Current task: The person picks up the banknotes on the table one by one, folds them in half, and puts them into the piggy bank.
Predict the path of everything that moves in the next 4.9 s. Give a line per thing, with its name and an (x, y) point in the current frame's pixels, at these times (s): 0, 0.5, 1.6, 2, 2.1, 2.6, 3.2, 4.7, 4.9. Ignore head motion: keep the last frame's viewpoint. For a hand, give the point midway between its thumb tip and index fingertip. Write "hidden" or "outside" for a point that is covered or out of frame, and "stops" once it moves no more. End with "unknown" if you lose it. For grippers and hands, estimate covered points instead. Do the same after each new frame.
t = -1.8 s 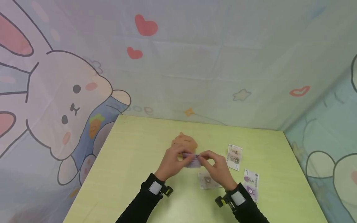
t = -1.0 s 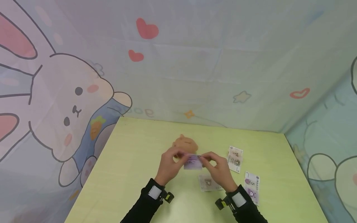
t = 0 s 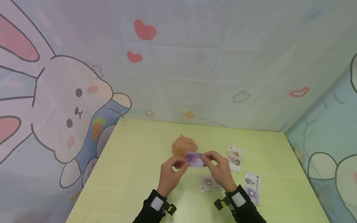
purple banknote: (194, 160) (194, 159) (195, 159) (193, 158) (193, 158) (193, 157) (194, 158) (192, 166) (192, 167)
left hand: (191, 159) (190, 158) (193, 162) (193, 161) (194, 161) (195, 161) (198, 163) (196, 156) (196, 157)
right hand: (205, 154) (204, 154) (202, 154) (200, 154) (200, 154) (200, 155) (203, 154) (199, 158) (198, 158)

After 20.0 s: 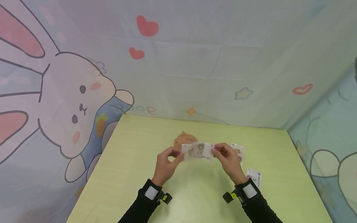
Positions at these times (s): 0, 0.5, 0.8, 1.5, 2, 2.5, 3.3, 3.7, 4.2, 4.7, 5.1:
pale pinkish-brown banknote: (197, 151) (196, 153) (198, 152) (198, 150) (192, 147) (193, 146) (194, 150) (193, 156) (192, 157) stops
left hand: (187, 151) (184, 150) (185, 152) (189, 154) (199, 151) (199, 150) (199, 154) (197, 146) (197, 146) (196, 147) (194, 146)
right hand: (215, 146) (216, 146) (215, 145) (209, 145) (203, 147) stops

